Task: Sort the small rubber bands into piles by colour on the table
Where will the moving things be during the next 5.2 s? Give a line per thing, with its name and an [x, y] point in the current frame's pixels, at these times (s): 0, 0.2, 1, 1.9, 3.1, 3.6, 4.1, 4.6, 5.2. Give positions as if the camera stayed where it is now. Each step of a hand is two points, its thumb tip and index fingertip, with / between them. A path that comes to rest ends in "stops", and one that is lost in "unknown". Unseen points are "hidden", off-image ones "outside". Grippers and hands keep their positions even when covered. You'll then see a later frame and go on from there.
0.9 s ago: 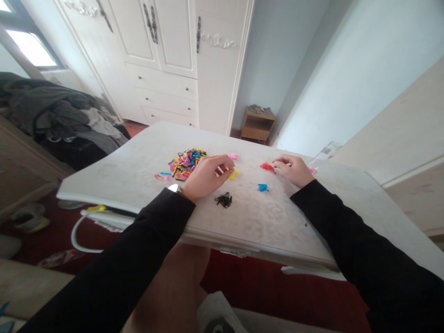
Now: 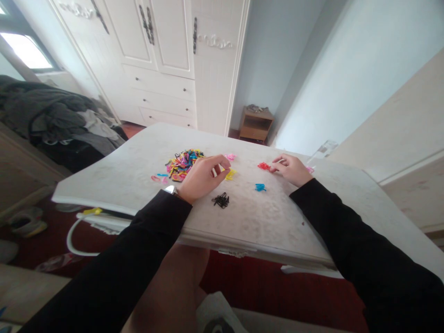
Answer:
pink rubber band: [226, 167] [226, 168] [230, 148] hidden hidden hidden hidden hidden hidden
left hand: [228, 170]/[228, 172] [228, 170]/[228, 171] [224, 152]/[231, 147] [219, 152]/[227, 150] [193, 154]/[192, 155] [193, 150]/[195, 150] [190, 153]/[198, 151] [193, 160]/[202, 157] [192, 161]/[200, 159]
right hand: [272, 165]/[273, 164] [272, 164]/[272, 163] [270, 165]/[270, 166] [270, 165]/[269, 169] [267, 166]/[267, 174] [267, 168]/[266, 175] stops

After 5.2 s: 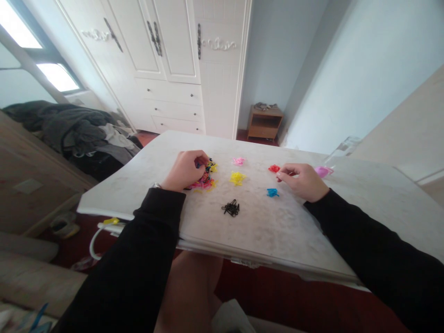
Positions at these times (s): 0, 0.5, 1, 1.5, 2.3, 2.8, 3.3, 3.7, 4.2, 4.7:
blue rubber band: hidden hidden hidden hidden hidden hidden [222, 169] [237, 179] [240, 181] [240, 182]
red rubber band: hidden hidden hidden hidden hidden [207, 163] [219, 168] [234, 177] stops
left hand: [201, 168]/[209, 165] [200, 165]/[208, 161] [203, 170]/[210, 165] [201, 168]/[210, 164] [202, 168]/[210, 163] [207, 168]/[211, 163] [223, 170]/[227, 170] [236, 180]/[242, 179] [239, 182]/[245, 181] [239, 182]/[245, 181]
right hand: [278, 174]/[278, 182] [278, 174]/[278, 182] [277, 174]/[279, 183] [276, 175]/[278, 183] [275, 175]/[278, 184] [274, 178]/[276, 186] [261, 196]/[256, 191] [257, 207]/[242, 188] stops

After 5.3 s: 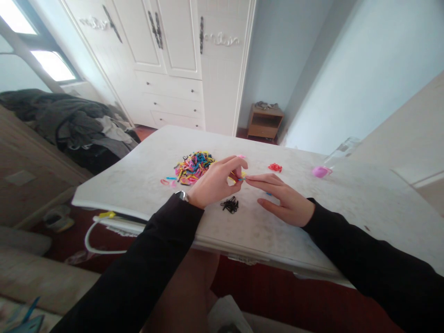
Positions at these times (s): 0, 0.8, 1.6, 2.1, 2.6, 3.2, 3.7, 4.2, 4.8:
blue rubber band: [241, 179] [244, 177] [274, 187] hidden hidden hidden hidden hidden hidden
red rubber band: [234, 176] [235, 175] [231, 168] [229, 167] [233, 167] [244, 177] [248, 177] [279, 165] hidden
left hand: [238, 181]/[247, 173] [238, 182]/[248, 169] [231, 172]/[238, 165] [231, 171]/[236, 165] [239, 170]/[236, 168] [246, 178]/[244, 174] [250, 180]/[245, 173] [240, 169]/[240, 170] [234, 171]/[239, 166]
right hand: [258, 200]/[242, 180] [259, 198]/[243, 179] [276, 179]/[274, 191] [276, 177]/[277, 186] [265, 189]/[258, 186] [258, 204]/[242, 187] [260, 197]/[246, 180] [281, 169]/[278, 167] [281, 169]/[278, 167]

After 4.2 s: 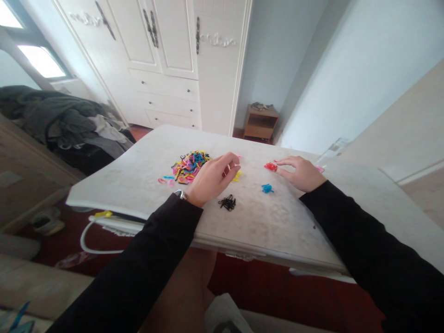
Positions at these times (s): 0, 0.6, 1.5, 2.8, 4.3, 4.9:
left hand: [237, 168]/[236, 168] [231, 170]/[236, 165] [198, 164]/[200, 160] [195, 156]/[195, 154] [232, 170]/[234, 173] [233, 172]/[238, 171]
right hand: [277, 168]/[273, 166] [276, 168]/[273, 166] [276, 169]/[273, 169] [276, 170]/[273, 171] [272, 174]/[268, 175] [262, 183]/[258, 179]

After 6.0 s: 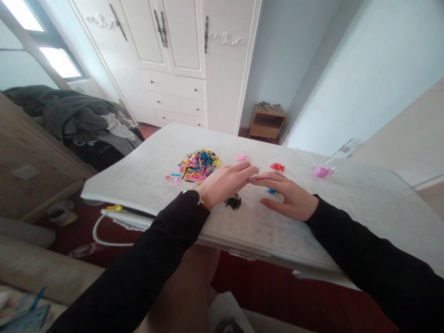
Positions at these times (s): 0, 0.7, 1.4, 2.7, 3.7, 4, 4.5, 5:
blue rubber band: [252, 179] [251, 179] [274, 177] hidden hidden hidden hidden hidden
red rubber band: hidden hidden [248, 179] [249, 181] [251, 184] [251, 186] [254, 191] [256, 192]
left hand: [248, 178]/[253, 177] [248, 179]/[252, 178] [246, 178]/[253, 176] [249, 179]/[252, 179] [252, 181]/[253, 181] [253, 183]/[253, 181] [255, 188]/[253, 179] [256, 188]/[251, 179]
right hand: [260, 200]/[246, 184] [261, 201]/[246, 182] [282, 171]/[276, 179] [262, 199]/[248, 185] [260, 204]/[247, 187] [261, 205]/[249, 191] [263, 204]/[256, 198] [264, 204]/[257, 198]

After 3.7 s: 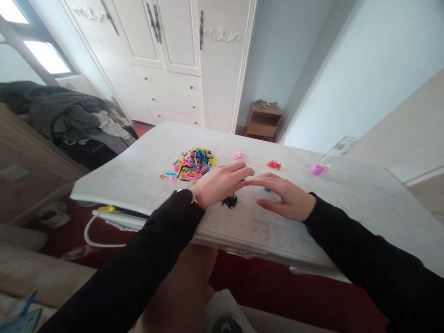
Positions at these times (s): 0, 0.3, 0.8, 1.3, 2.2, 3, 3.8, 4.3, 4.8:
red rubber band: [246, 182] [247, 184] [250, 190] [252, 190] [255, 191] [278, 166] hidden hidden hidden
left hand: [247, 179]/[249, 179] [249, 182]/[249, 179] [251, 186]/[249, 178] [252, 187]/[247, 177] [254, 189]/[246, 178] [250, 181]/[244, 175] [200, 160]/[206, 156] [207, 168]/[209, 166] [201, 157]/[203, 154]
right hand: [256, 202]/[242, 185] [257, 203]/[245, 189] [259, 202]/[252, 196] [260, 202]/[253, 196] [261, 195]/[254, 197] [279, 165]/[278, 169] [279, 163]/[278, 169] [277, 166]/[275, 171] [277, 166]/[275, 172]

